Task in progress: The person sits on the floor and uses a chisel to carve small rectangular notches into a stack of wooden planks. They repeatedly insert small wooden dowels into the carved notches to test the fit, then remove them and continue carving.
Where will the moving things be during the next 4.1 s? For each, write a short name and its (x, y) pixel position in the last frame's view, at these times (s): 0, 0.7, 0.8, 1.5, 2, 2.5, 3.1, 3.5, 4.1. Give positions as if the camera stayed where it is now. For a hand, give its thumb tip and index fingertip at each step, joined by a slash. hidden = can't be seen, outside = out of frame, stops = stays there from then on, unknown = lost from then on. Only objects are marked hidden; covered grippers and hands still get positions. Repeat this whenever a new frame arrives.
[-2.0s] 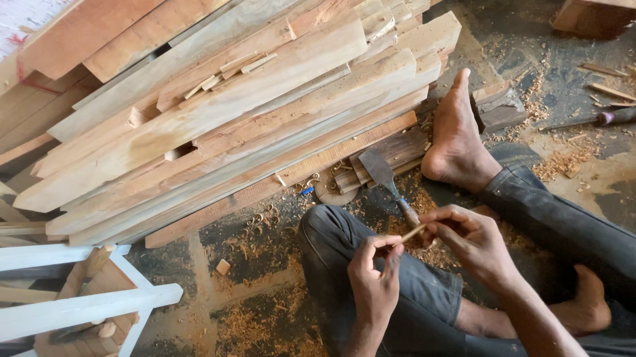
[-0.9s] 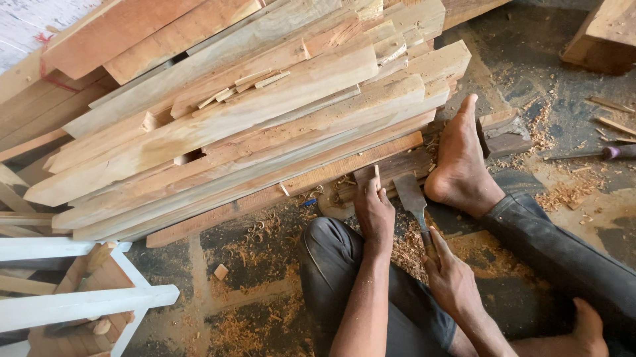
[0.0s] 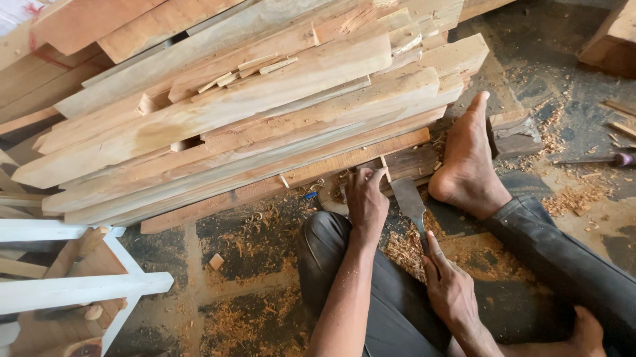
wide chisel with wooden handle: (422, 233) (419, 234) (418, 233) (419, 232) (415, 233) (413, 224) (406, 206) (399, 199) (442, 205)
left hand: (372, 187)/(381, 170) (375, 187)/(383, 170) (375, 188)/(382, 170) (376, 188)/(381, 170) (396, 202)/(388, 201) (407, 207)/(423, 214) (404, 185)/(418, 190) (388, 175)/(405, 176) (387, 173)/(392, 164)
right hand: (425, 261)/(433, 231) (421, 261)/(428, 232) (422, 261)/(428, 232) (422, 261)/(428, 232) (417, 260)/(424, 231) (416, 255)/(422, 230) (401, 232)/(408, 210) (386, 211)/(396, 185) (446, 232)/(452, 207)

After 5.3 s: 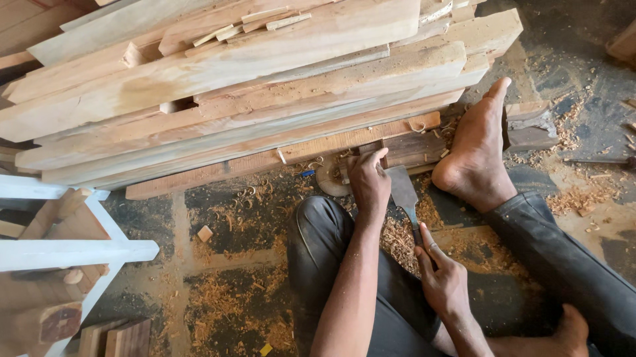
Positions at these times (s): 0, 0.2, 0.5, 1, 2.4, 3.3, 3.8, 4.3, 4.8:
wide chisel with wooden handle: (414, 222) (413, 222) (412, 221) (408, 217) (436, 198) (416, 207) (398, 139) (389, 131) (398, 138)
left hand: (376, 163)/(382, 150) (376, 164)/(382, 150) (375, 165)/(382, 152) (399, 201)/(408, 214) (390, 155)/(379, 157) (380, 156)/(383, 153) (383, 151)/(383, 135) (384, 157)/(383, 148) (383, 162)/(382, 153)
right hand: (417, 250)/(425, 224) (415, 248)/(423, 222) (414, 247)/(422, 222) (409, 243)/(414, 216) (437, 227)/(445, 204) (414, 245)/(415, 217) (396, 151)/(408, 128) (379, 105)/(389, 112) (397, 100)/(404, 109)

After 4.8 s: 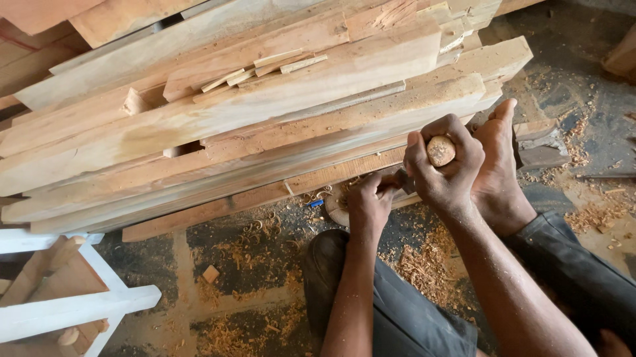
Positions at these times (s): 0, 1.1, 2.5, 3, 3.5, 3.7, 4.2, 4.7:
wide chisel with wooden handle: (418, 171) (416, 169) (416, 167) (412, 177) (410, 172) (413, 171) (400, 172) (400, 173)
left hand: (393, 186)/(391, 178) (392, 188)/(387, 186) (393, 185)/(381, 187) stops
right hand: (414, 133)/(422, 141) (413, 134)/(416, 145) (409, 142)/(416, 151) (406, 147)/(413, 159) (405, 142)/(410, 154) (410, 138)/(414, 151) (392, 147)/(399, 155) (392, 148)/(401, 155)

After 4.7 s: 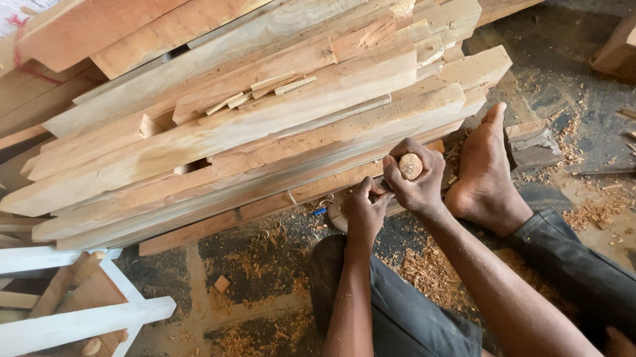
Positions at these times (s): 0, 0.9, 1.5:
wide chisel with wooden handle: (394, 178) (401, 173) (415, 171)
right hand: (385, 155)/(394, 162) (393, 148)/(397, 157) (418, 134)/(415, 141)

